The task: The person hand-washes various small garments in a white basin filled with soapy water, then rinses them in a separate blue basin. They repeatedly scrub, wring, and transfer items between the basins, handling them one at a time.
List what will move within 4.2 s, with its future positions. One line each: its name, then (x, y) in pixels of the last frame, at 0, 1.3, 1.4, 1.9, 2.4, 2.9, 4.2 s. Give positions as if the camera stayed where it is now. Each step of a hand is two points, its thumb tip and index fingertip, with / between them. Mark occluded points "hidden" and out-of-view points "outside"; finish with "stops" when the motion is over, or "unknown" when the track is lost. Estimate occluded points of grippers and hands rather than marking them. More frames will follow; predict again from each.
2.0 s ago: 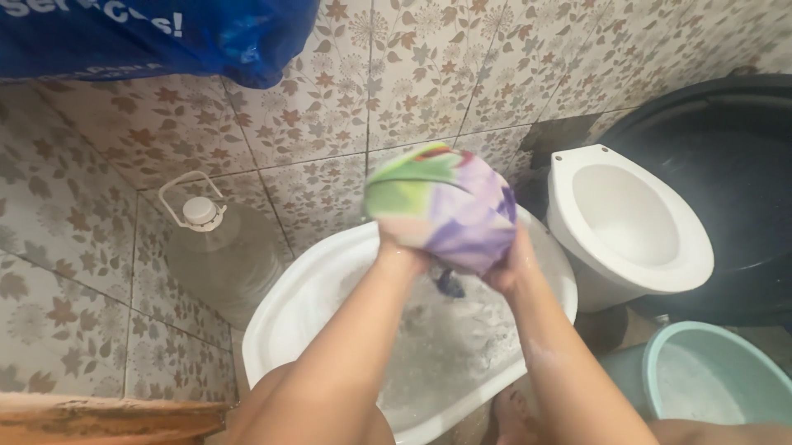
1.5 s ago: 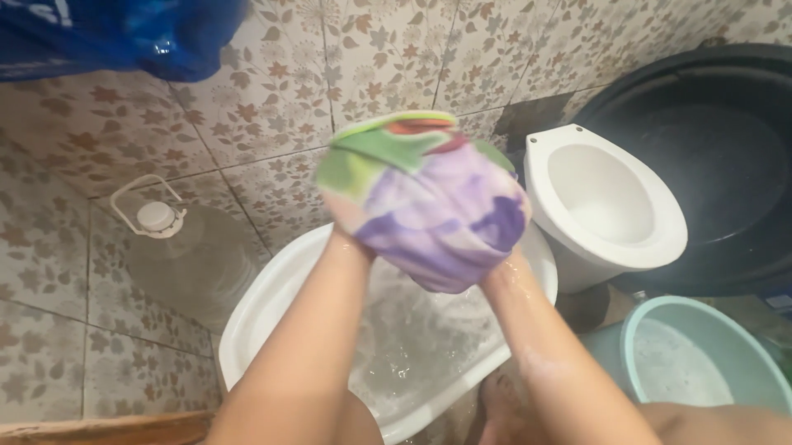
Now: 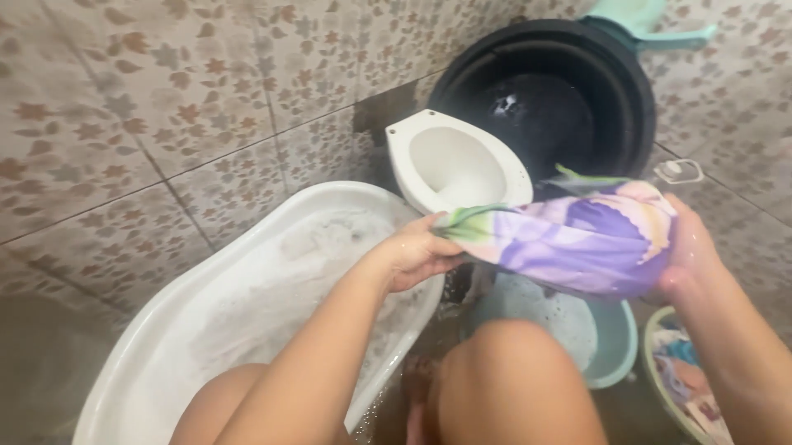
white garment with watermelon print: hidden hidden hidden (337, 290) (385, 100) (274, 157) (279, 280)
left hand: (461, 241)/(457, 219) (262, 236)/(241, 227) (259, 246)/(235, 238) (296, 347)/(279, 324) (307, 165)/(265, 165) (232, 122)/(233, 123) (270, 263)/(265, 274)
right hand: (634, 190)/(600, 195) (332, 343)/(327, 326) (352, 365)/(354, 358) (325, 223)/(327, 230) unknown

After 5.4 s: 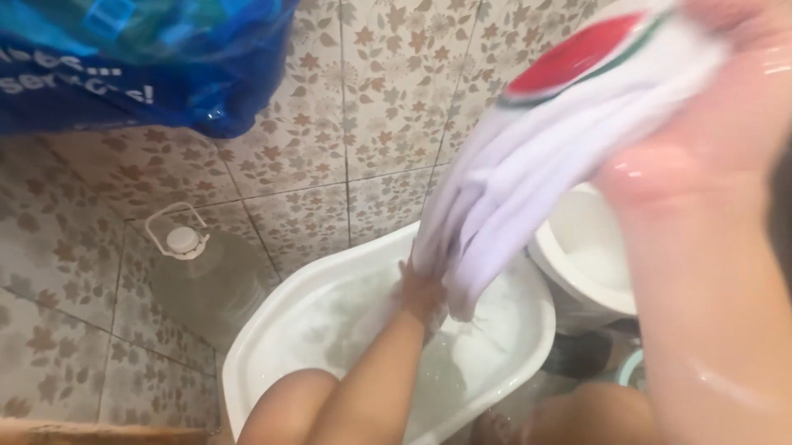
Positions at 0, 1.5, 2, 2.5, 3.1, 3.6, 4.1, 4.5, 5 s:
white garment with watermelon print: (544, 155) (480, 223) (484, 231) (480, 224) (455, 206) (474, 267) (466, 312) (461, 318) (650, 270)
left hand: (451, 256)/(457, 235) (460, 202)/(473, 194) (496, 204)/(506, 193) (459, 195)/(471, 194) (436, 171)/(449, 169) (463, 232)/(472, 244) (462, 261)/(470, 280) (467, 262)/(474, 285) (522, 252)/(516, 255)
right hand: (688, 47)/(647, 55) (562, 182)/(514, 175) (532, 205)/(492, 200) (561, 184)/(514, 177) (520, 182)/(489, 181) (515, 241)/(499, 217) (477, 290)/(458, 271) (464, 301)/(455, 297) (723, 226)/(690, 223)

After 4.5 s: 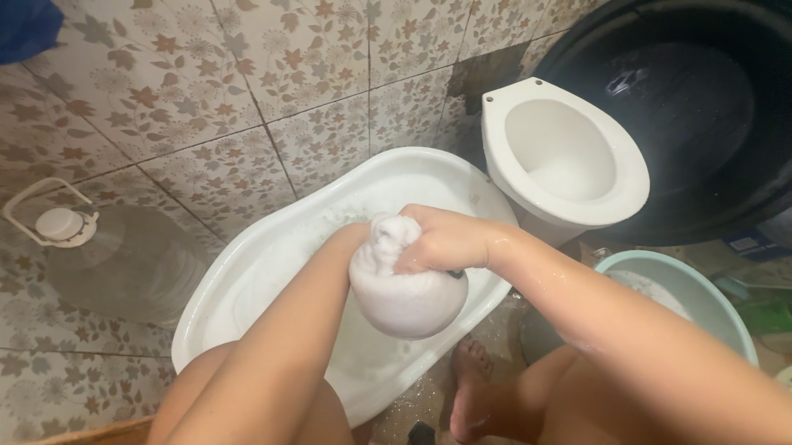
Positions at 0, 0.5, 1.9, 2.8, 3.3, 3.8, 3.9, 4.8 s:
white garment with watermelon print: (406, 282) (609, 202) (661, 357) (765, 365) (658, 367) (654, 361) (742, 335) outside
left hand: (409, 213)/(420, 236) (468, 197)/(462, 198) (697, 291)/(685, 285) (762, 327)/(751, 305) (691, 320)/(682, 304) (639, 321)/(625, 293) (644, 342)/(617, 287) outside
right hand: (404, 270)/(393, 265) (692, 141)/(655, 142) (617, 363)/(617, 357) outside (579, 360)/(586, 344) (711, 339)/(713, 345) outside (770, 359)/(690, 343)

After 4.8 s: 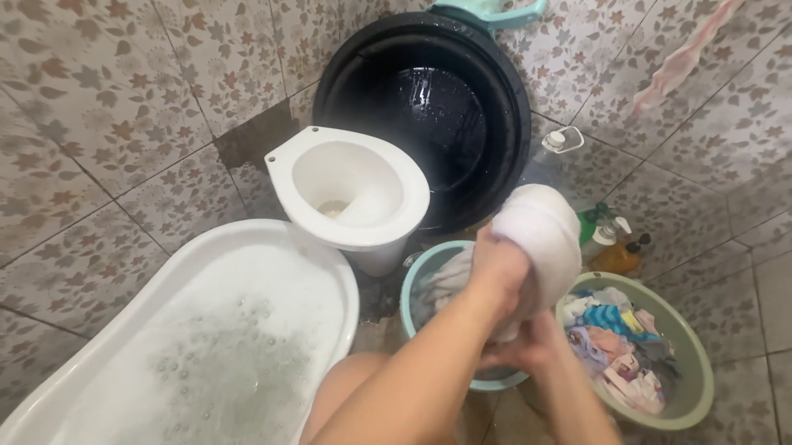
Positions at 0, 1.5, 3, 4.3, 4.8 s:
white garment with watermelon print: (535, 247) (530, 266) (523, 281) (534, 240) (506, 299)
left hand: (516, 226)/(515, 219) (493, 210)/(516, 217) (496, 227)/(508, 260) (454, 182)/(472, 193) (505, 233)/(512, 251)
right hand: (523, 286)/(479, 299) (567, 251)/(511, 236) (581, 272)/(550, 253) (618, 218)/(603, 203) (519, 321)/(534, 301)

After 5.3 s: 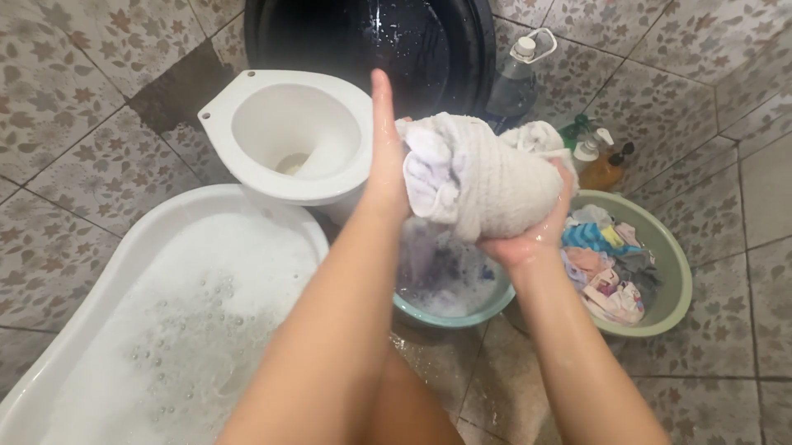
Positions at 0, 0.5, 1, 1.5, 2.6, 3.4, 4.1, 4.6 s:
multicolored purple, green and blue garment: (439, 266) (439, 266) (439, 266) (439, 266) (439, 266) (439, 266) (465, 260) (438, 261)
white garment with watermelon print: (489, 177) (550, 152) (556, 140) (508, 135) hidden (588, 220) (616, 194) (572, 243)
left hand: (375, 80)/(446, 117) (457, 107)/(467, 111) (448, 148)/(490, 171) (404, 139)/(453, 130) (476, 167)/(517, 205) (515, 224)/(472, 221) (444, 242)/(436, 244) (441, 216)/(443, 203)
right hand: (556, 157)/(494, 140) (627, 84)/(586, 97) (570, 61)/(545, 66) (572, 58)/(545, 39) (637, 175)/(615, 144) (563, 231)/(585, 225) (563, 228)/(589, 221) (522, 226)/(527, 208)

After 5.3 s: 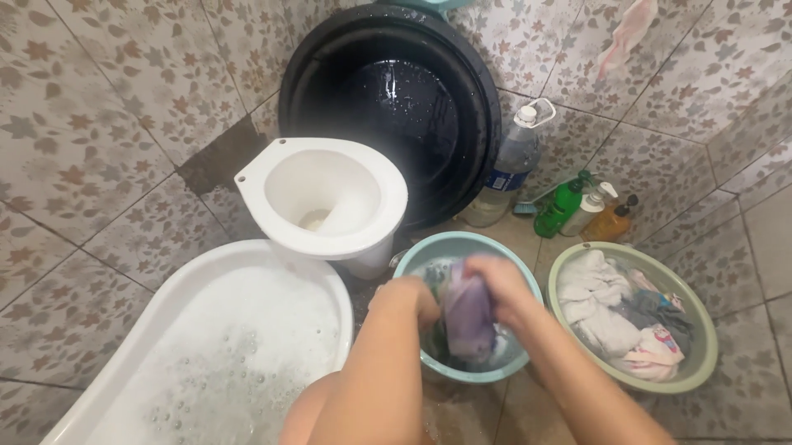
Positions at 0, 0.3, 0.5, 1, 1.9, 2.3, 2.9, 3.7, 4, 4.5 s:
multicolored purple, green and blue garment: (463, 311) (504, 179) (590, 191) (480, 282) (545, 185) (472, 230) (470, 239) (477, 240) (477, 271) (471, 310)
left hand: (431, 322)/(410, 307) (456, 335)/(444, 276) (441, 240)/(420, 222) (472, 289)/(484, 237) (437, 203)/(442, 208) (428, 191)/(461, 180) (419, 185)/(419, 171) (468, 183)/(487, 179) (459, 211)/(481, 215) (478, 224)/(490, 233)
right hand: (468, 269)/(466, 267) (577, 84)/(548, 65) (716, 131)/(669, 116) (465, 320)/(492, 232) (695, 162)/(687, 130) (513, 246)/(459, 261) (512, 213)/(479, 210) (538, 222)/(497, 172) (501, 265)/(471, 249) (460, 295)/(452, 281)

